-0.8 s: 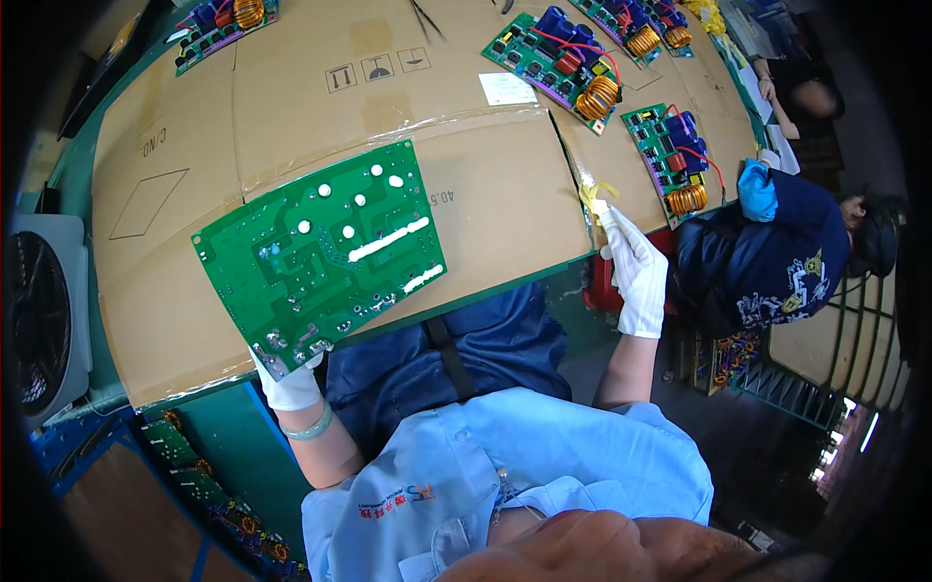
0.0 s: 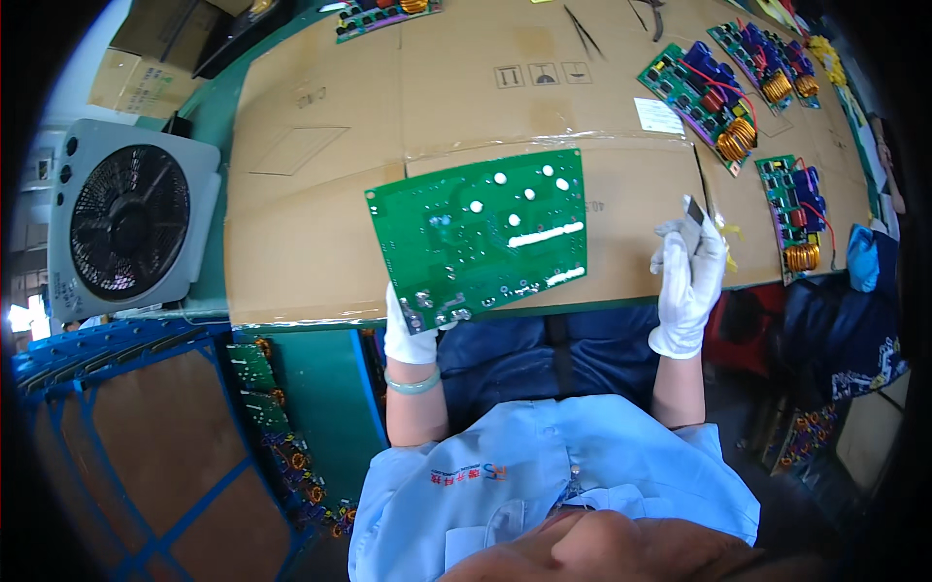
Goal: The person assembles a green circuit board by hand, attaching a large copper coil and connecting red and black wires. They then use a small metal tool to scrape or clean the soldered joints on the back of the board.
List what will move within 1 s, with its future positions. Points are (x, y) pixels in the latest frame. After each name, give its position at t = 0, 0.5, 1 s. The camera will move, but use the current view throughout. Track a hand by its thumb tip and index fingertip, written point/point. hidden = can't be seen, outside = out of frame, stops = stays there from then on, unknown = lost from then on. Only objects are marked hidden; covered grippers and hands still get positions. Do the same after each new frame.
small metal scraper tool: (695, 215) (649, 231) (644, 240)
left hand: (389, 272)/(419, 257) (403, 270)/(422, 255) (411, 271)/(422, 256)
right hand: (676, 240)/(689, 208) (637, 233)/(638, 209) (631, 240)/(633, 219)

